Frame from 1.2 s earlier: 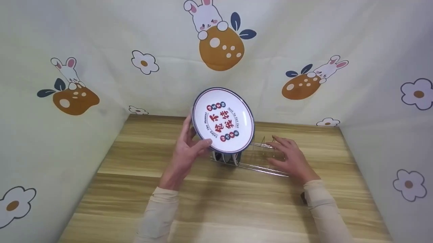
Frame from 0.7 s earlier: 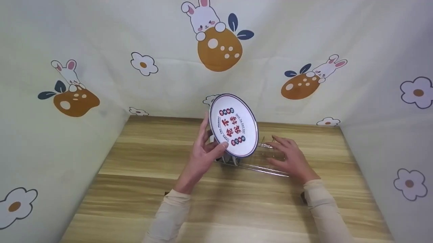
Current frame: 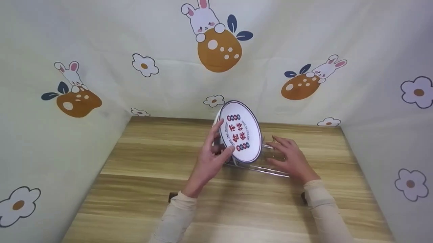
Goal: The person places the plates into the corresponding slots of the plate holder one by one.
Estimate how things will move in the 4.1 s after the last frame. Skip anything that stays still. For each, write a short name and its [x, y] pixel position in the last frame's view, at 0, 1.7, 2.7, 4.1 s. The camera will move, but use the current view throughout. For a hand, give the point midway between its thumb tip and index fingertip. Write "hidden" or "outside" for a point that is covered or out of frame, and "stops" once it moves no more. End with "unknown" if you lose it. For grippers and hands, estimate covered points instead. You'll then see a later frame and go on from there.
white plate with red lettering: [240, 132] hidden [250, 136] [247, 141]
right hand: [265, 154] [265, 154] [265, 155] [275, 144]

